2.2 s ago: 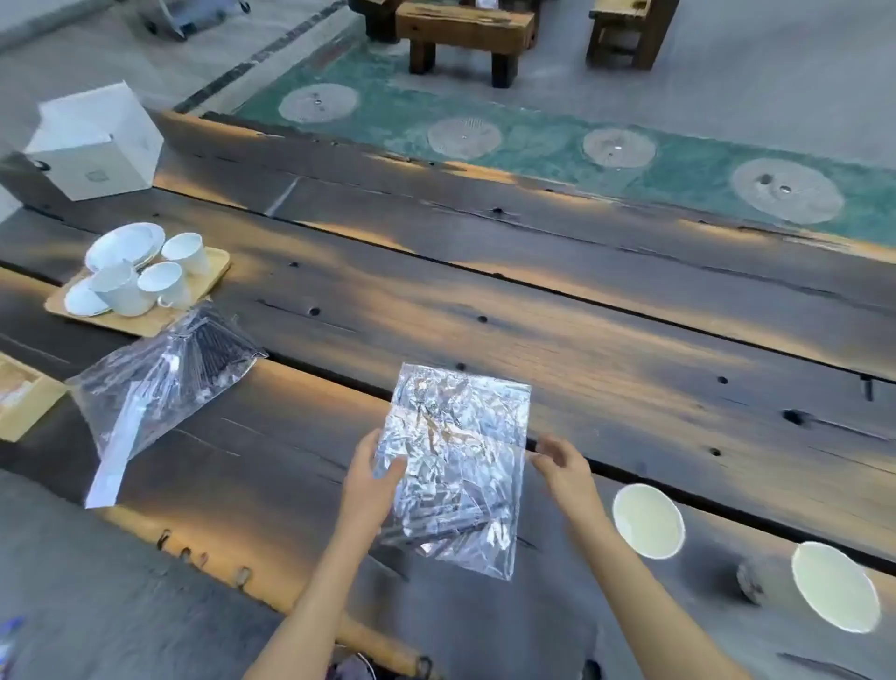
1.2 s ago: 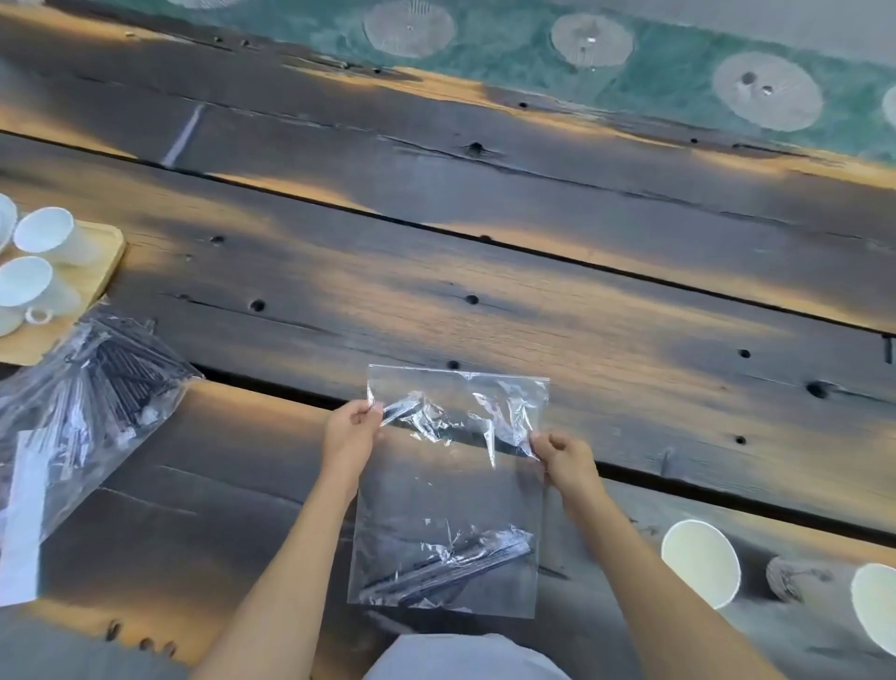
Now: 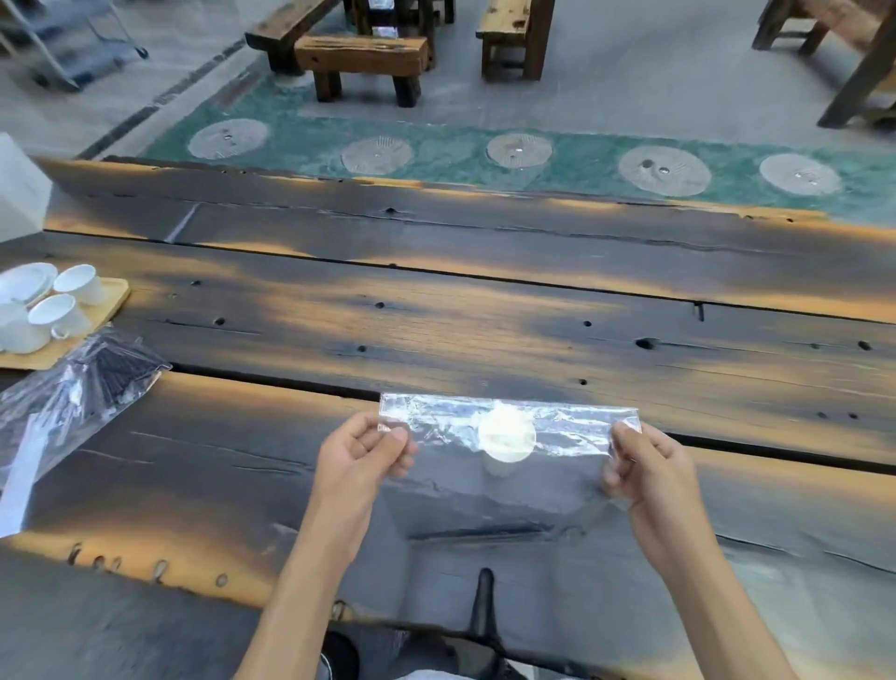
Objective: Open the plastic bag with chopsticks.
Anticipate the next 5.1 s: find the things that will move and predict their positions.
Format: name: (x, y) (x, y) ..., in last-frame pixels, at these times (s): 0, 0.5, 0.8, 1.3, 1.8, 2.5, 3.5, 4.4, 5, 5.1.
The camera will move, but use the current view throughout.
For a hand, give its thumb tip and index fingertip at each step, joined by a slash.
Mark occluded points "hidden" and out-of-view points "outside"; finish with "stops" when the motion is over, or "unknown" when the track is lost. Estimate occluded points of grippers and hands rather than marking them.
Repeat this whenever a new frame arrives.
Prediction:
clear plastic bag: (501, 477) (467, 452) (416, 453) (414, 483) (384, 487) (353, 462) (405, 447) (392, 453) (401, 402) (406, 376)
bunch of bare black chopsticks: (483, 533) (440, 504) hidden hidden hidden (332, 506) (437, 487) (408, 504) (418, 493) (420, 479)
bunch of plastic-wrapped chopsticks: (487, 531) (444, 503) hidden hidden hidden (336, 510) (441, 484) (412, 502) (423, 491) (424, 477)
left hand: (411, 431)/(403, 422) (378, 407)/(380, 395) (390, 401)/(397, 398) (393, 414)/(385, 383) (380, 432)/(381, 382) (315, 375)/(325, 394) (425, 416)/(416, 393) (402, 372)/(404, 365) (263, 313)/(272, 294) (258, 344)/(250, 317)
right hand: (613, 427)/(618, 448) (607, 412)/(608, 421) (462, 400)/(467, 401) (399, 408)/(403, 421) (417, 384)/(421, 405) (498, 426)/(512, 384) (493, 387)/(494, 410) (484, 400)/(486, 418) (522, 357)/(510, 373) (529, 335)/(517, 350)

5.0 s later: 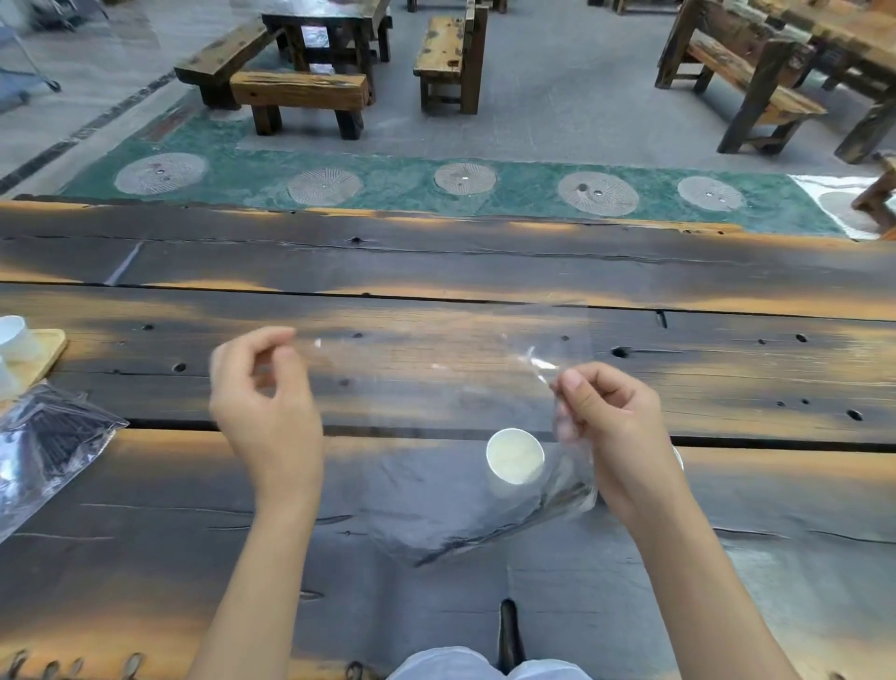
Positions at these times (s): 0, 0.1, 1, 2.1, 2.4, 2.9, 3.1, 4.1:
clear plastic bag: (455, 435) (455, 407) (522, 338) (458, 389) (456, 396) (471, 426) (467, 435) (488, 468)
bunch of bare black chopsticks: (497, 530) (491, 515) (401, 395) (370, 420) (368, 421) (376, 435) (375, 435) (407, 458)
bunch of plastic-wrapped chopsticks: (501, 527) (495, 512) (403, 412) (365, 431) (364, 432) (372, 444) (370, 445) (411, 458)
left hand: (284, 353)/(295, 332) (277, 388)/(268, 360) (429, 428)/(426, 408) (381, 440)/(380, 410) (379, 442)/(377, 414) (393, 446)/(388, 415) (382, 456)/(387, 422) (405, 444)/(421, 425)
right hand: (562, 376)/(551, 393) (569, 354)/(560, 369) (660, 384)/(668, 367) (606, 404)/(614, 408) (618, 403)/(611, 402) (573, 414)/(543, 379) (565, 434)/(533, 393) (435, 459)/(430, 411)

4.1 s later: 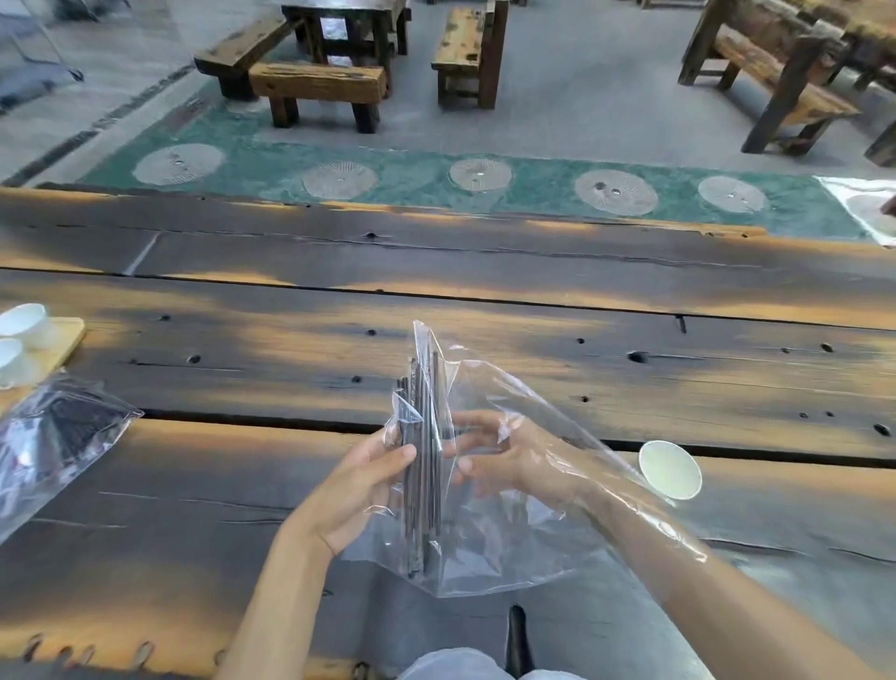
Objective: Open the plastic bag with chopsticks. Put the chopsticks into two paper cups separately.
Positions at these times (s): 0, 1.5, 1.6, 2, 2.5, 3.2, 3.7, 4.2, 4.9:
clear plastic bag: (504, 477) (509, 503) (513, 502) (515, 490) (492, 478) (474, 463) (451, 490) (439, 498) (358, 458)
bunch of bare black chopsticks: (421, 463) (474, 459) (477, 458) (489, 450) (483, 444) (499, 427) (491, 451) (462, 468) (495, 441)
bunch of plastic-wrapped chopsticks: (426, 463) (464, 468) (467, 466) (482, 460) (478, 448) (492, 427) (484, 450) (449, 468) (479, 435)
left hand: (419, 448)/(435, 430) (455, 450)/(445, 449) (457, 454)/(447, 449) (433, 435)/(425, 433) (404, 417)/(402, 421) (370, 422)/(372, 407) (340, 424)/(345, 435) (377, 397)/(382, 405) (253, 447)/(266, 454)
right hand: (451, 466)/(445, 415) (443, 452)/(439, 438) unknown

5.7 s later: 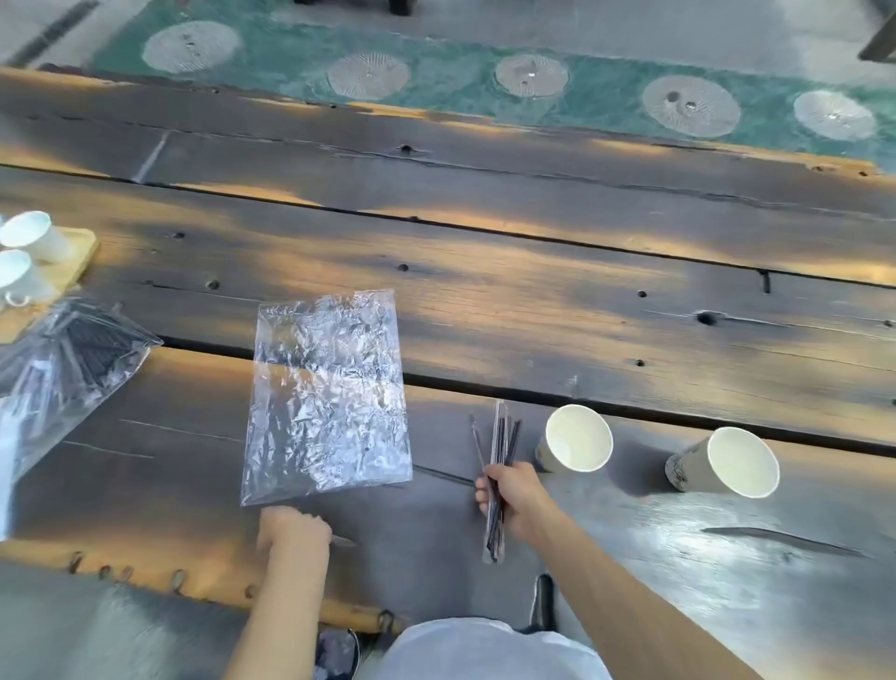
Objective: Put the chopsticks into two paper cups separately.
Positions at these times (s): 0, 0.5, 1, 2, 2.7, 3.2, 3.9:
bunch of bare black chopsticks: (498, 481) (499, 485) (497, 487) (502, 488) (485, 479) (482, 459) (547, 429)
left hand: (287, 550)/(291, 529) (445, 482)/(455, 474) (449, 481)/(440, 481) (465, 471)/(459, 474) (459, 468)/(463, 478) (477, 463)/(488, 481) (493, 446)/(514, 464)
right hand: (489, 478)/(486, 475) (510, 494)/(509, 492) (525, 497)/(513, 496) (503, 484)/(513, 486) (510, 484)/(514, 481) (485, 454)/(492, 457) (539, 401)/(542, 405)

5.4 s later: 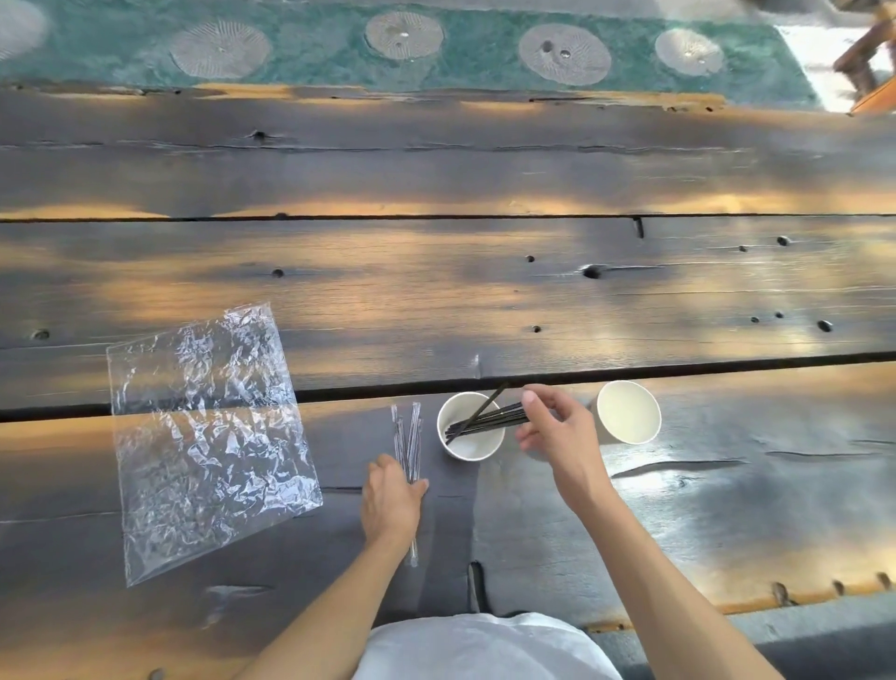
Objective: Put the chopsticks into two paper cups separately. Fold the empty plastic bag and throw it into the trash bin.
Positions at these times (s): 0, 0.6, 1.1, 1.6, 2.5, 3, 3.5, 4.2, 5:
clear plastic bag: (207, 439) (207, 439) (207, 439) (207, 439) (207, 439) (207, 439) (207, 439) (307, 456) (307, 459)
bunch of plastic-wrapped chopsticks: (409, 474) (395, 482) (433, 465) (516, 417) (698, 418) (656, 411) stops
left hand: (422, 479)/(394, 476) (397, 481)/(389, 499) (445, 452)/(448, 485) (439, 409)/(449, 417) (408, 505)/(381, 451) (409, 502)/(380, 450) (317, 487)/(281, 457) (235, 525)/(237, 520) (220, 429)/(202, 413)
right hand: (527, 393)/(521, 394) (453, 512)/(449, 515) (440, 406)/(441, 418) (518, 400)/(508, 403) (714, 403)/(711, 413) (674, 393)/(681, 392) (556, 378)/(548, 362) (407, 477)/(398, 463) (365, 394)/(361, 395)

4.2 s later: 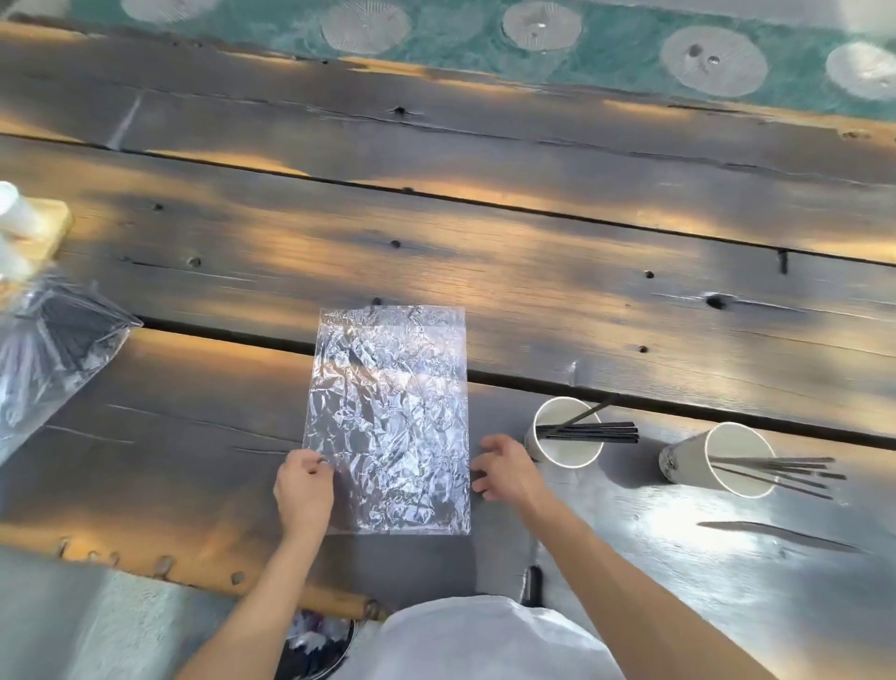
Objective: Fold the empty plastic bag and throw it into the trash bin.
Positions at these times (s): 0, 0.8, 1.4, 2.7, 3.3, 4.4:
clear plastic bag: (391, 421) (386, 421) (393, 433) (402, 462) stops
left hand: (325, 466)/(328, 462) (324, 377)/(311, 359) (303, 366)/(316, 374) (322, 468)/(323, 468) (324, 466)/(318, 468) (362, 432)/(368, 427)
right hand: (489, 465)/(482, 449) (460, 375)/(454, 375) (474, 361)/(461, 375) (484, 442)/(476, 443) (479, 453)/(477, 458) (433, 414)/(431, 404)

